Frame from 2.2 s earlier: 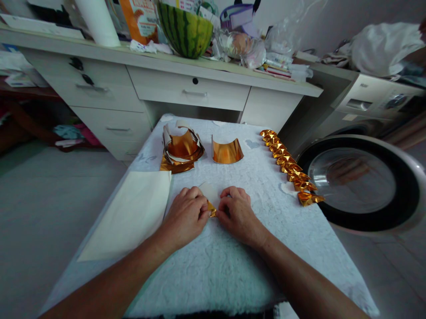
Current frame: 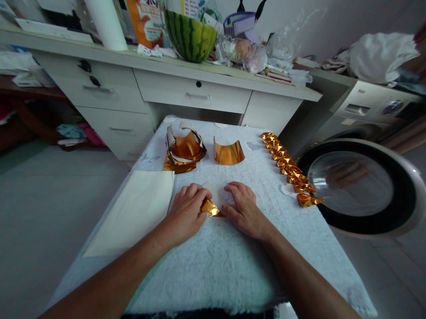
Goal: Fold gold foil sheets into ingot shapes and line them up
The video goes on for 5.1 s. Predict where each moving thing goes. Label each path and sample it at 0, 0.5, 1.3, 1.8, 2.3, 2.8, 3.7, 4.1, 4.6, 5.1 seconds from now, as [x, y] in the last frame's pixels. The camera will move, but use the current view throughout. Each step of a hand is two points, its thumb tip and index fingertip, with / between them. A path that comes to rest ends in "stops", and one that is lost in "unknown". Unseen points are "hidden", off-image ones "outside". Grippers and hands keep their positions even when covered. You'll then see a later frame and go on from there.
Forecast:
gold foil sheet with white backing: [213, 204] [209, 203] [212, 196] [212, 193] [220, 195] [219, 196] [219, 206] [218, 208] [216, 205] [214, 206]
left hand: [203, 211]/[210, 201] [204, 208]/[208, 181] [206, 191]/[202, 183] [204, 191]/[198, 186] [203, 208]/[217, 194] [205, 205]/[214, 204] [214, 219]/[216, 222] [213, 221]/[220, 221] [211, 217]/[211, 220] [208, 216]/[207, 219]
right hand: [225, 206]/[224, 189] [219, 212]/[221, 194] [226, 196]/[231, 180] [224, 198]/[225, 193] [232, 189]/[241, 183] [230, 191]/[235, 184] [228, 209]/[220, 212] [226, 220]/[221, 213] [221, 221]/[219, 221] [218, 215]/[218, 217]

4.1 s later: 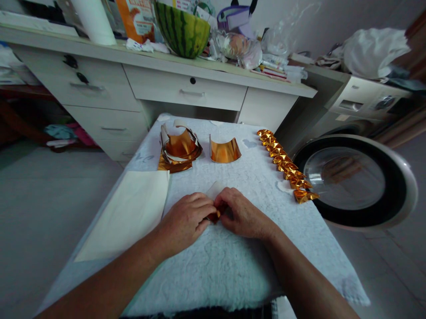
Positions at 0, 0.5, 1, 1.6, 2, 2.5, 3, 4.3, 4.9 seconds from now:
left hand: [210, 220]/[217, 220] [208, 216]/[208, 219] [205, 215]/[204, 218] [205, 211]/[203, 218] [205, 211]/[203, 216] [202, 212]/[207, 210] [204, 212]/[213, 209] stops
right hand: [223, 218]/[218, 212] [218, 220]/[216, 220] [214, 213]/[215, 216] [216, 210]/[217, 215] [216, 209]/[216, 214] [215, 209]/[216, 211] [218, 209]/[214, 200] [213, 211]/[213, 191] [221, 209]/[208, 181]

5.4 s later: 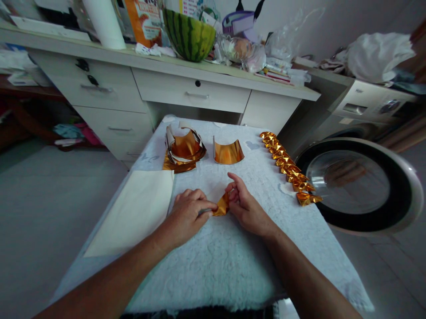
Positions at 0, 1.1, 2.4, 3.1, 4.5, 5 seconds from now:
gold foil sheet with white backing: [220, 206] [218, 196] [213, 193] [212, 191] [209, 202] [209, 200]
left hand: [210, 212]/[218, 209] [210, 206]/[212, 183] [202, 185]/[199, 179] [208, 196]/[209, 179] [202, 207]/[213, 195] [202, 209]/[205, 214]
right hand: [232, 205]/[226, 175] [225, 193]/[226, 188] [217, 208]/[214, 207] [219, 212]/[227, 174] [212, 214]/[211, 215] [212, 210]/[213, 212]

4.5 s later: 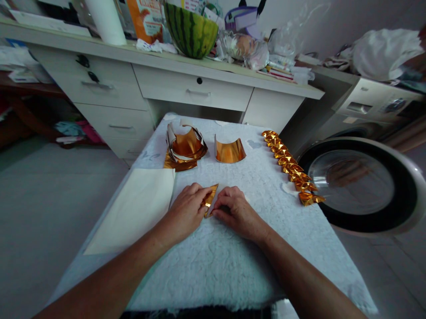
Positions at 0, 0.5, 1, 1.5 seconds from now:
left hand: [204, 206]/[215, 194] [203, 207]/[207, 213] stops

